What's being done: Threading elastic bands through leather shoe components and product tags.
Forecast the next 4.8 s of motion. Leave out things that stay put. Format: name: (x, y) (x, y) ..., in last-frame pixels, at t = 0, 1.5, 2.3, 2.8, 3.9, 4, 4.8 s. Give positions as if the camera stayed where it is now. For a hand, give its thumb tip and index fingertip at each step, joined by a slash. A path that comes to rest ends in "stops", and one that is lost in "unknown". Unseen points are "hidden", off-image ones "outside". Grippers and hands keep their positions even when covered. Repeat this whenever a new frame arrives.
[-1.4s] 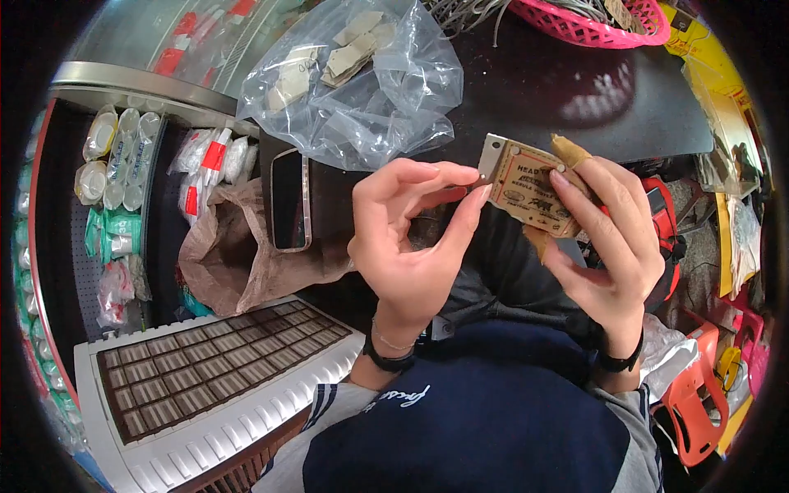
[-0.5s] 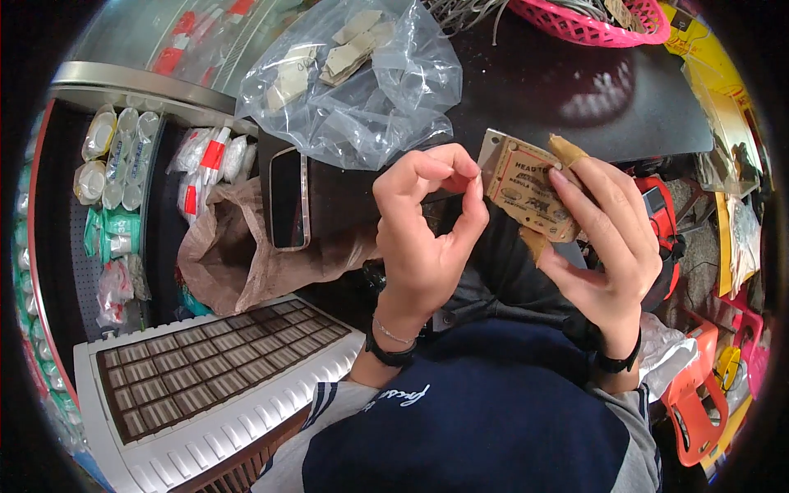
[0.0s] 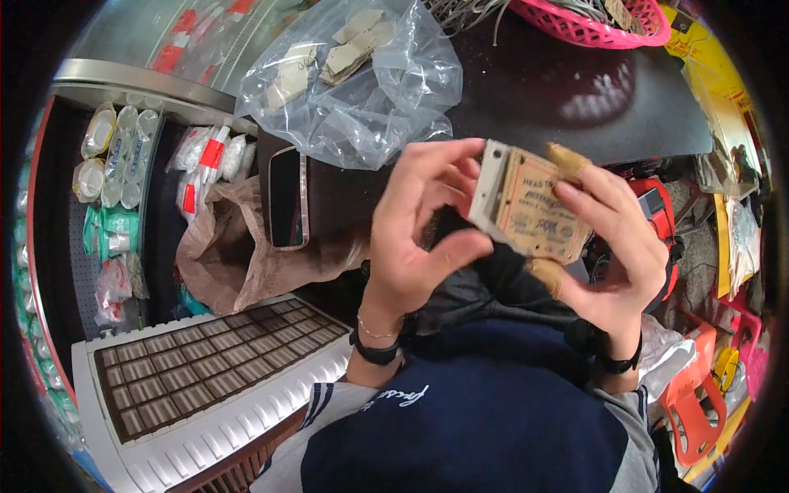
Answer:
stack of brown printed tags: (530, 203) (512, 226) (496, 137) (456, 85) (276, 281) (268, 294) (514, 293)
grey elastic cord: hidden hidden hidden hidden (362, 217) (388, 233) (582, 228)
left hand: (501, 249)/(464, 140) (517, 299)/(511, 174) (517, 156)/(520, 91) (448, 85)/(447, 55) (240, 296)/(275, 222) (241, 302)/(262, 235) (512, 317)/(561, 234)
right hand: (542, 260)/(563, 184) (529, 285)/(525, 220) (538, 191)/(525, 128) (598, 20)/(598, 4) (667, 256)/(673, 245) (677, 263)/(685, 255) (591, 284)/(582, 256)

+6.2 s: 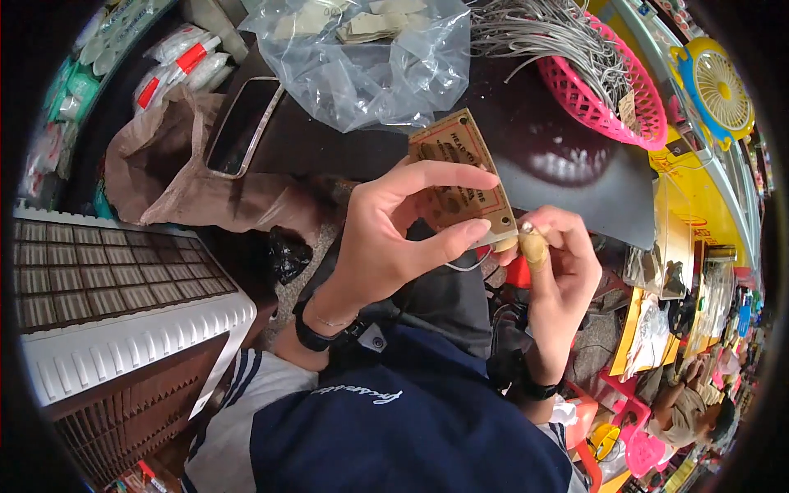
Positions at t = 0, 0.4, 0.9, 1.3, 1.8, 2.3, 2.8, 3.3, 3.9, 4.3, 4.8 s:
stack of brown printed tags: (461, 180) (468, 191) (473, 198) (479, 205) (477, 206) (468, 187) (457, 175) (459, 173) (457, 169) (454, 184) (463, 179)
left hand: (475, 227)/(484, 179) (485, 241)/(488, 192) (490, 248)/(494, 198) (492, 262)/(500, 209) (490, 262)/(494, 208) (487, 246)/(487, 208) (484, 223)/(485, 194) (479, 219)/(482, 193) (479, 214)/(482, 188) (473, 217)/(476, 191) (474, 214)/(483, 190)
right hand: (521, 236)/(523, 218) (508, 245)/(513, 227) (508, 259)/(510, 235) (519, 261)/(504, 242) (500, 253)/(506, 234) (518, 246)/(524, 226) (512, 233)/(536, 203) (503, 231)/(512, 209) (493, 224)/(513, 211) (491, 234)/(499, 222) (489, 239)/(495, 216)

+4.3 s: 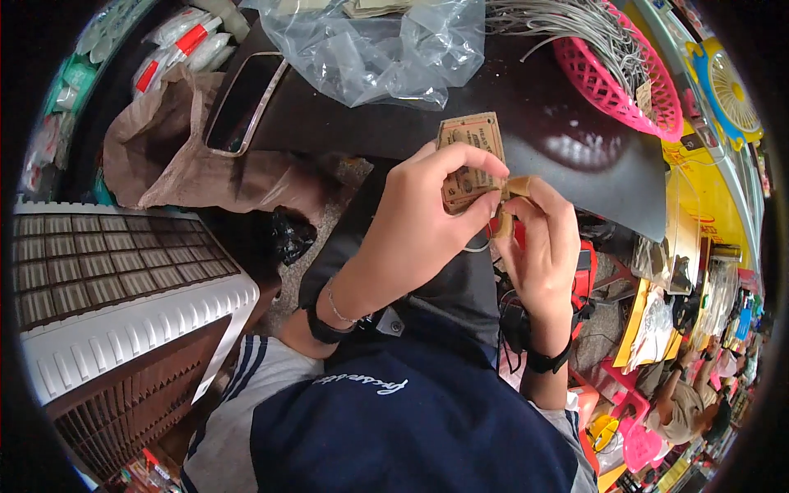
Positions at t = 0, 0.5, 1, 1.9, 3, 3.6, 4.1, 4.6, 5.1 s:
stack of brown printed tags: (470, 163) (479, 158) (475, 175) (482, 173) (220, 99) (206, 103) (354, 92) (420, 130) (463, 168)
grey elastic cord: (476, 249) (483, 247) (472, 251) (500, 230) (362, 181) (365, 178) (419, 207) (480, 184) (499, 211)
left hand: (489, 197)/(493, 170) (490, 194)/(500, 170) (483, 202)/(492, 181) (490, 214)/(504, 187) (250, 88)/(229, 80) (240, 91)/(217, 81) (411, 146)/(376, 81) (457, 164)/(447, 130) (479, 235)/(474, 193)
right hand: (506, 216)/(516, 205) (504, 221)/(512, 197) (508, 233)/(509, 213) (503, 241)/(499, 219) (471, 262)/(465, 298) (487, 271)/(478, 298) (482, 221)/(495, 161) (497, 204)/(484, 175) (522, 204)/(515, 177)

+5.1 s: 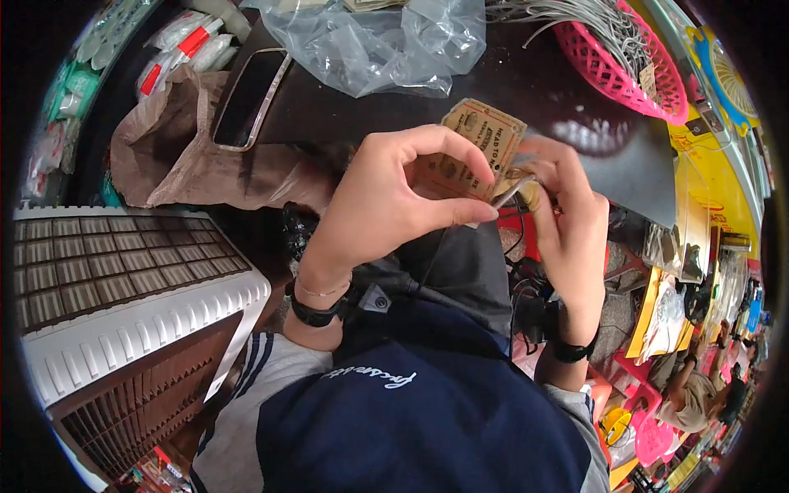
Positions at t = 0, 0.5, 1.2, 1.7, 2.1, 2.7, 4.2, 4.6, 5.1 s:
stack of brown printed tags: (470, 150) (450, 143) (493, 170) (499, 180) (474, 145) (486, 151) (511, 161) (503, 167) (475, 156)
grey elastic cord: (508, 194) (555, 210) (528, 219) (532, 218) (499, 223) (501, 231) (525, 233) (513, 221) (603, 175)
left hand: (488, 218)/(482, 175) (458, 202)/(460, 161) (484, 236)/(507, 121) (483, 227)/(517, 120) (484, 232)/(450, 69) (484, 247)/(466, 75) (516, 241)/(485, 79) (499, 235)/(489, 88) (475, 216)/(479, 100)
right hand: (531, 186)/(522, 159) (696, 229)/(667, 232) (547, 188)/(548, 165) (553, 170)/(571, 134) (521, 197)/(525, 175) (499, 208)/(518, 176) (547, 201)/(573, 164) (532, 204)/(533, 180) (710, 200)/(701, 168)

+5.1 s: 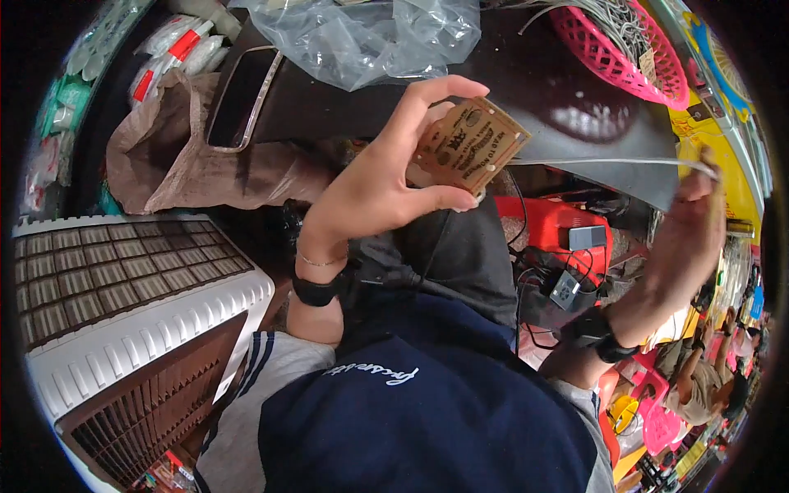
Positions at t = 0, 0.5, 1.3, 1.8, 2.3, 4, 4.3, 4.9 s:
stack of brown printed tags: (472, 147) (465, 125) (427, 100) (495, 122) (512, 131) (522, 177) (518, 175) (491, 181)
grey elastic cord: (604, 161) (482, 168) (519, 160) (533, 152) (528, 155) (526, 217) (522, 217) (552, 217)
left hand: (475, 208)/(474, 90) (466, 198)/(458, 70) (457, 147)/(416, 64) (507, 172)/(480, 78) (508, 180)/(508, 100) (506, 194)/(527, 162) (506, 207)/(529, 154) (480, 235)/(481, 143)
right hand: (713, 187)/(703, 153) (529, 175)/(527, 151) (667, 187)/(663, 170) (533, 170)/(541, 157) (535, 169)/(547, 166) (555, 197)/(535, 175) (601, 176)/(580, 154) (604, 185)/(598, 168)

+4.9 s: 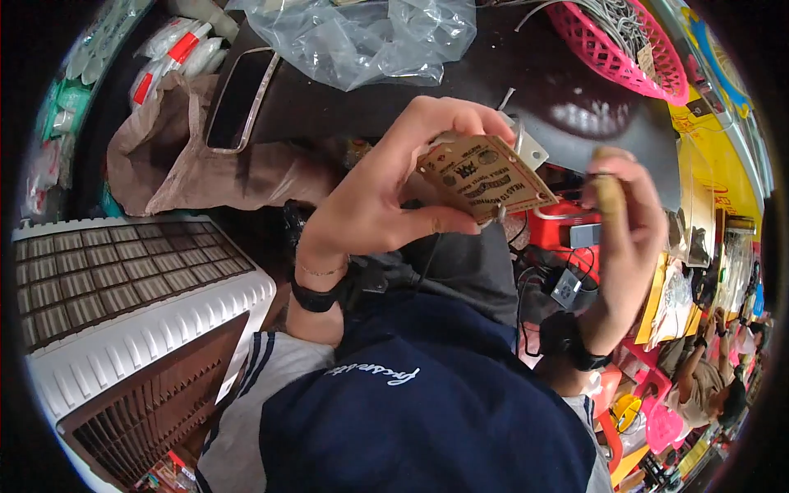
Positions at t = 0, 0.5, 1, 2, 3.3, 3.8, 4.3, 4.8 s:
stack of brown printed tags: (488, 179) (501, 200) (503, 197) (497, 195) (485, 160) (498, 154) (512, 163) (517, 171)
grey elastic cord: (552, 216) (550, 156) (548, 150) (578, 165) (582, 168) (551, 189) (546, 126) (543, 209)
left hand: (478, 234)/(478, 139) (490, 254)/(492, 167) (492, 247)/(501, 171) (481, 233)/(509, 168) (475, 217)/(505, 141) (493, 207)/(513, 112) (501, 208)/(524, 123) (497, 205)/(534, 148)
right hand: (606, 183)/(600, 165) (562, 187)/(561, 166) (572, 182)/(554, 154) (643, 154)/(624, 129) (653, 183)/(640, 143) (588, 176)/(594, 158) (565, 185)/(573, 168) (565, 178)/(570, 158)

